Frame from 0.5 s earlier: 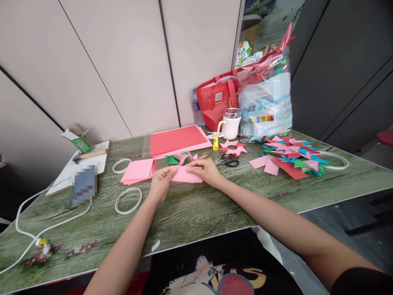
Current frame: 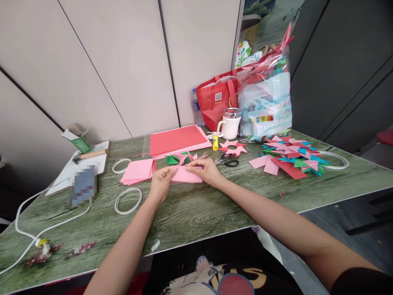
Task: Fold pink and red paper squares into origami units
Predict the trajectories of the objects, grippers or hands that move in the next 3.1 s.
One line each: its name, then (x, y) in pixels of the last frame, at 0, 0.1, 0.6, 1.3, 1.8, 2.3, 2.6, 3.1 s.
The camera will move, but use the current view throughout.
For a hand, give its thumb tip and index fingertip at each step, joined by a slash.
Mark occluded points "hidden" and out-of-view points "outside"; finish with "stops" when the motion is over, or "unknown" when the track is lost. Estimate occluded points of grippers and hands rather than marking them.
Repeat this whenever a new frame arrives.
left hand: (178, 168)/(183, 169) (178, 168)/(182, 169) (186, 178)/(185, 171) (180, 168)/(185, 169) (190, 178)/(192, 175) (187, 176)/(188, 171) (184, 176)/(180, 157) (183, 177)/(184, 170)
right hand: (187, 170)/(186, 169) (187, 169)/(186, 170) (187, 168)/(187, 170) (190, 164)/(191, 167) (188, 166)/(189, 168) (187, 167)/(189, 170) (187, 169)/(188, 171) (186, 177)/(184, 159)

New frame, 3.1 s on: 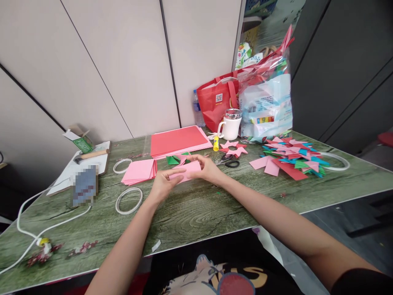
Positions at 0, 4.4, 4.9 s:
left hand: (184, 177)/(185, 170) (176, 172)/(178, 167) (175, 171)/(176, 165)

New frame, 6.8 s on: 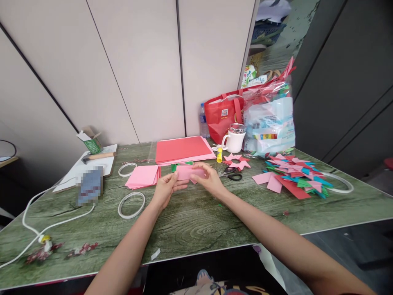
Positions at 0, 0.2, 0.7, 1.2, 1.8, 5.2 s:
pink paper square: (189, 173) (187, 174) (188, 172) (190, 173) (191, 170) (177, 172)
left hand: (180, 173)/(184, 174) (179, 172)/(184, 173) (178, 173)/(181, 167) (180, 174)/(185, 168) (181, 177)/(186, 166) (178, 177)/(169, 168)

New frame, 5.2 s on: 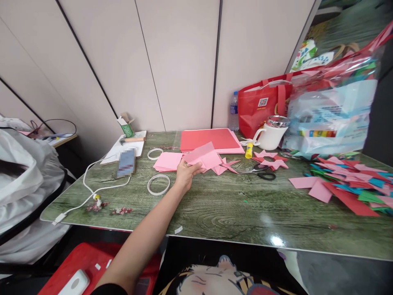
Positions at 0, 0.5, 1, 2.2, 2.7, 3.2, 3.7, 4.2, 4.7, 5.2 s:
pink paper square: (203, 158) (205, 159) (212, 160) (213, 162) (214, 162) (213, 166) (213, 162) (204, 153) (215, 160) (213, 157)
left hand: (204, 164)/(194, 154) (204, 163)/(196, 153) (211, 168)/(210, 160) (210, 168)/(208, 160) (209, 166)/(208, 162) (213, 169)/(209, 166) (211, 167)/(208, 162) (200, 159)/(197, 156) (211, 168)/(209, 164) (204, 162)/(202, 164)

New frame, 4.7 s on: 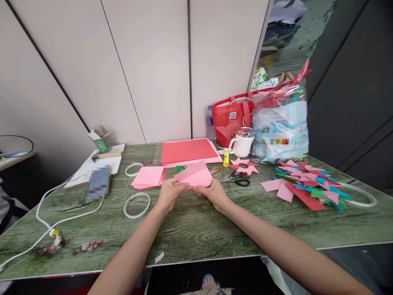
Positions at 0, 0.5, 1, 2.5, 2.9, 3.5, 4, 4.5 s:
pink paper square: (195, 175) (192, 172) (186, 173) (194, 169) (195, 171) stops
left hand: (192, 184)/(189, 180) (184, 178)/(182, 180) (177, 176)/(169, 175) (195, 185)/(192, 175) (195, 186)/(193, 179) (197, 187)/(194, 178) stops
right hand: (193, 188)/(197, 182) (193, 188)/(195, 181) (199, 185)/(200, 180) (197, 182)/(208, 172) (198, 180)/(205, 169) (198, 180)/(204, 169) (198, 180)/(203, 171) (196, 187)/(198, 171)

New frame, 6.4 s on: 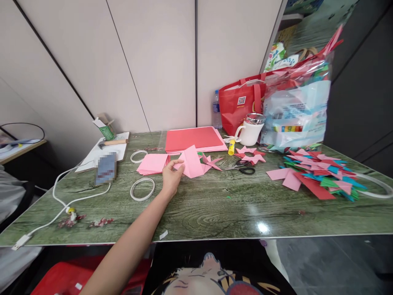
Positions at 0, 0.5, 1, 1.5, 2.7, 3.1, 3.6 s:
pink paper square: (191, 162) (188, 162) (189, 162) (198, 162) (201, 161) stops
left hand: (185, 165)/(183, 162) (185, 166)/(182, 161) (187, 165)/(187, 160) (194, 171)/(194, 161) (201, 177)/(199, 163) (199, 173)/(199, 163) (202, 177)/(202, 169)

